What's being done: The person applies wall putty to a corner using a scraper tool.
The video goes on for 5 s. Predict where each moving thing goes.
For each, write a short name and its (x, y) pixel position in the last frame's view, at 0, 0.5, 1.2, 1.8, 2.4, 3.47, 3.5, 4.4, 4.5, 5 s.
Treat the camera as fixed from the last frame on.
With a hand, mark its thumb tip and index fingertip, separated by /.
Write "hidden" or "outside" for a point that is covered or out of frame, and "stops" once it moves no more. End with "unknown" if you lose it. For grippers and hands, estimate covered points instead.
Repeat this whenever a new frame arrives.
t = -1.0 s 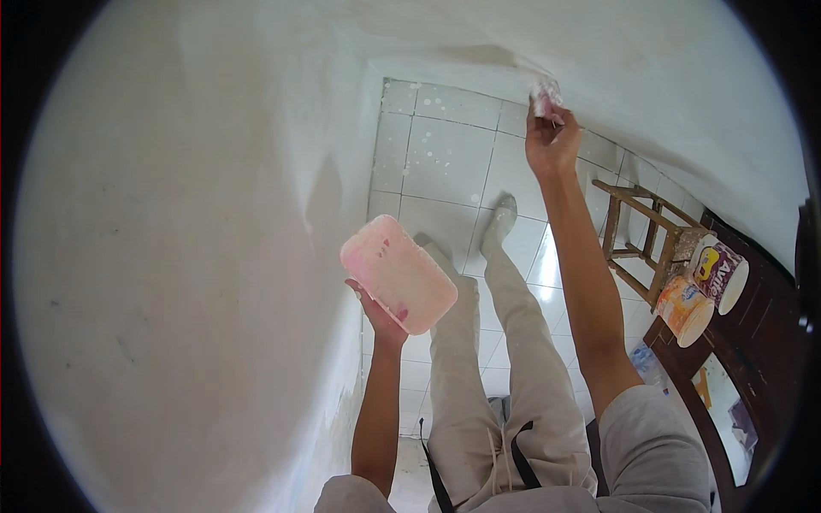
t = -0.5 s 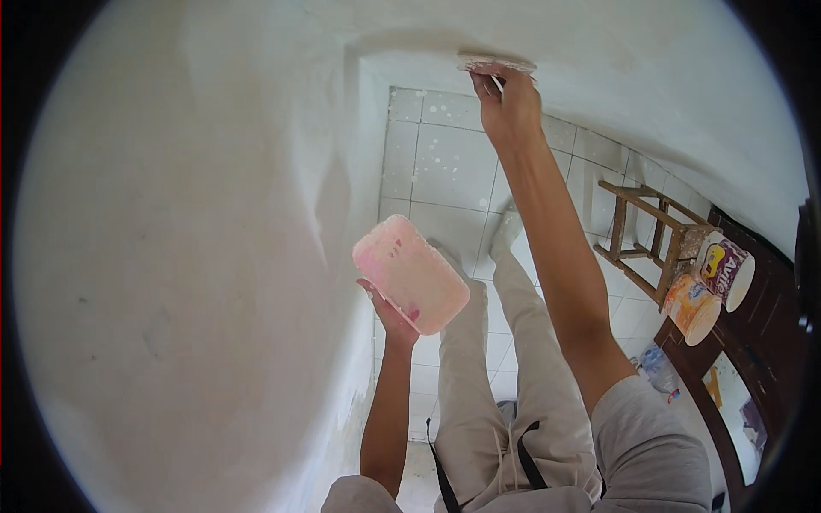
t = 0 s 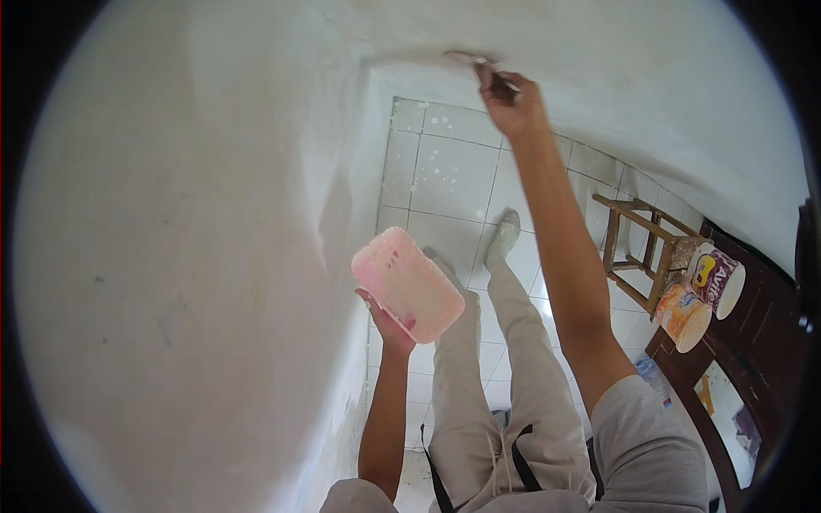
red putty scraper: (485, 67) (470, 109) (481, 128) (547, 148) (386, 63) (458, 70) (480, 79) (577, 82) (548, 112) (531, 57)
right hand: (506, 77)/(493, 70) (498, 110)/(492, 108) (490, 143)/(490, 139) (541, 148)/(544, 148) (392, 83)/(386, 80) (483, 78)/(477, 74) (503, 84)/(496, 77) (574, 115)/(569, 104) (553, 128)/(550, 119) (557, 67)/(546, 61)

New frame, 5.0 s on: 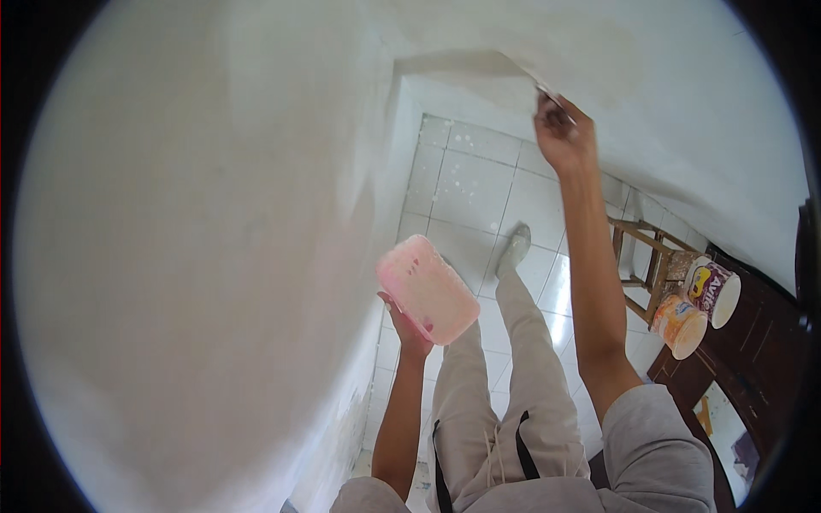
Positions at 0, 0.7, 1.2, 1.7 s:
pink plastic putty tub: (428, 290) (452, 325) (633, 385) (698, 442)
red putty scraper: (540, 90) (723, 285) (754, 438) hidden
left hand: (381, 296)/(408, 277) (389, 336)/(434, 295) (603, 449)/(615, 329) outside/(707, 374)
right hand: (561, 99)/(552, 94) (719, 318)/(719, 302) (749, 449)/(751, 434) unknown

